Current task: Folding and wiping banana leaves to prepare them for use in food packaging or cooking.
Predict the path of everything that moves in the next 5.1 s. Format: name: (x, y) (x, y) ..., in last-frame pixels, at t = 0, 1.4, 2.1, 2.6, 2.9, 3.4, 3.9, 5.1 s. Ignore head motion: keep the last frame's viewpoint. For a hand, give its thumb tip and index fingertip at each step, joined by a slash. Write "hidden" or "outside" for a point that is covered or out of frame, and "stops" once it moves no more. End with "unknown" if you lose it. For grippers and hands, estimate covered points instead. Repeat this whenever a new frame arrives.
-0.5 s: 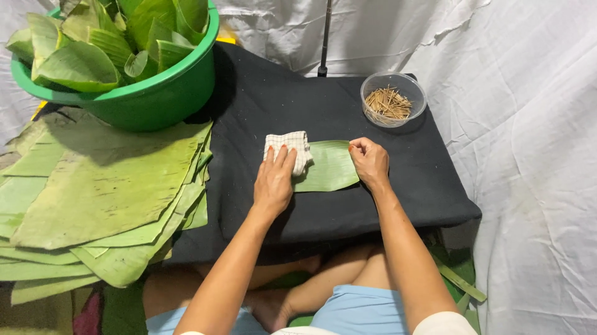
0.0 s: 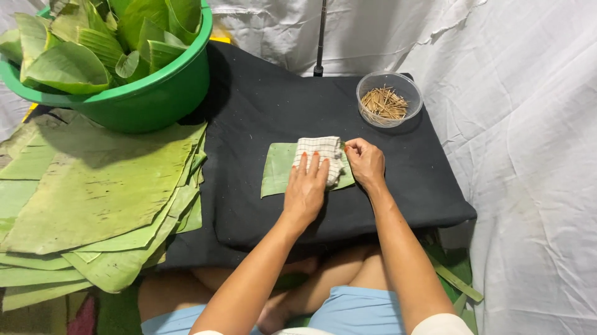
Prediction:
white checkered cloth: (318, 158) (277, 160) (319, 162) (275, 161) (324, 160) (312, 159) (277, 155) (272, 160)
small rectangular banana leaf piece: (289, 168) (310, 167) (288, 168) (308, 167) (291, 166) (283, 167) (309, 165) (304, 164)
left hand: (317, 179)/(326, 160) (280, 177)/(284, 160) (321, 179)/(329, 164) (277, 178)/(286, 159) (330, 172)/(337, 160) (314, 177)/(322, 163) (280, 176)/(287, 157) (278, 177)/(286, 163)

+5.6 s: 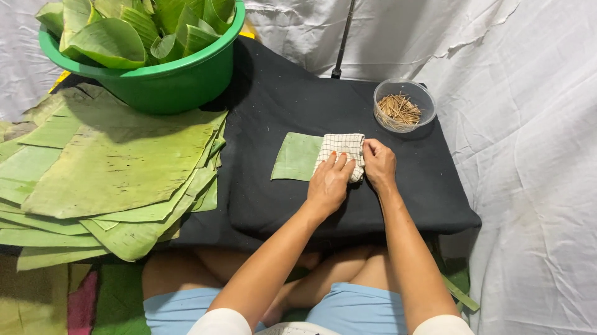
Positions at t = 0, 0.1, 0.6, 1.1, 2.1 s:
white checkered cloth: (341, 155) (342, 157) (344, 164) (394, 164) (392, 169)
small rectangular banana leaf piece: (307, 157) (310, 158) (310, 158) (319, 161) (314, 136)
left hand: (342, 177)/(352, 162) (346, 185)/(352, 163) (291, 169)/(295, 155) (289, 172)/(284, 148) (278, 145)/(280, 141)
right hand: (366, 147)/(360, 144) (363, 141)/(360, 145) (356, 154)/(359, 144) (413, 149)/(406, 136) (360, 128)/(363, 126)

